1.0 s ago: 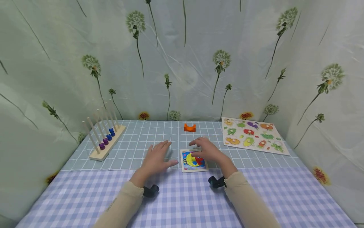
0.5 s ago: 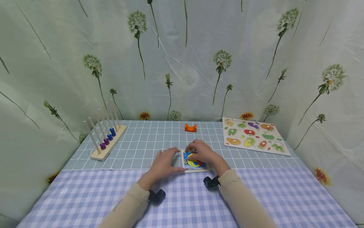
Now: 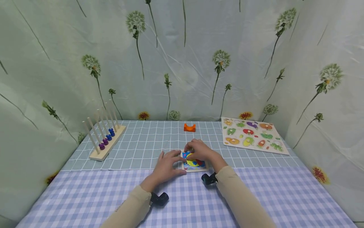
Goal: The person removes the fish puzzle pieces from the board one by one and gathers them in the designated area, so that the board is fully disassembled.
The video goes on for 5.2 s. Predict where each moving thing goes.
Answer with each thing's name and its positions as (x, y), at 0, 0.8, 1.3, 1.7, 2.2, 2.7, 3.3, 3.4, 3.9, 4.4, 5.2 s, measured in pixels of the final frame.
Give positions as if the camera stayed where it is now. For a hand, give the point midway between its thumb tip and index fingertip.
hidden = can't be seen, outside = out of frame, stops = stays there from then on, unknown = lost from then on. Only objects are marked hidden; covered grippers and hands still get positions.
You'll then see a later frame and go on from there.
blue corner puzzle piece: (186, 155) (186, 155) (186, 154) (186, 153) (187, 151) (207, 146) (211, 149) stops
right hand: (184, 157) (184, 157) (184, 156) (184, 155) (185, 149) (206, 143) (210, 146) (211, 146) (206, 144) (194, 148) (187, 155)

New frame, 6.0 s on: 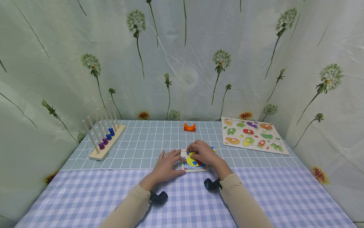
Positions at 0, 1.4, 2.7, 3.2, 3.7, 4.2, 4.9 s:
blue, yellow and red puzzle piece: (192, 154) (199, 145) (222, 149) stops
right hand: (186, 155) (197, 143) (221, 146) (222, 147) (219, 144) (209, 145) (197, 154)

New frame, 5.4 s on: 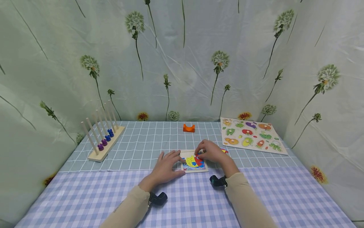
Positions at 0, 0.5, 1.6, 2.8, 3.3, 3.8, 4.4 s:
blue and red fish-eye puzzle piece: (200, 153) (199, 153) (203, 147) (231, 147) (234, 152) stops
right hand: (195, 157) (194, 157) (201, 146) (229, 145) (233, 149) (234, 149) (223, 141)

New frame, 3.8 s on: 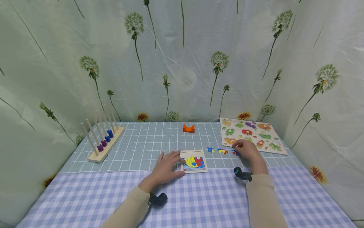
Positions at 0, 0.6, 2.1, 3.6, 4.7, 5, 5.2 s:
striped fish-tail puzzle piece: (186, 161) (186, 161) (185, 160) (185, 159) (187, 154) (192, 152) (197, 153)
right hand: (234, 149) (222, 142) (182, 160) (182, 159) (185, 152) (190, 150) (195, 151)

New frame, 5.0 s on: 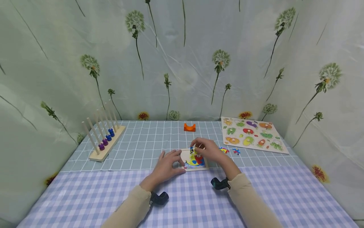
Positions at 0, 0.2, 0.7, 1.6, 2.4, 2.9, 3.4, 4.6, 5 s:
striped fish-tail puzzle piece: (193, 151) (198, 152) (208, 155) (213, 157) stops
right hand: (191, 149) (197, 150) (206, 153) (211, 156) (211, 157) (209, 155) (201, 155) (191, 159) (192, 158)

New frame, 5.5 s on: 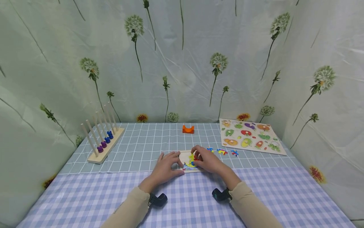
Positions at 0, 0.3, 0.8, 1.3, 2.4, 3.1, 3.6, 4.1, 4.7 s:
yellow fish-body puzzle piece: (192, 158) (193, 159) (198, 153) (208, 150) (222, 157) (222, 160) (222, 162) (222, 162) hidden
right hand: (190, 159) (191, 157) (197, 152) (207, 148) (222, 156) (222, 158) (218, 154) (207, 156) (196, 161)

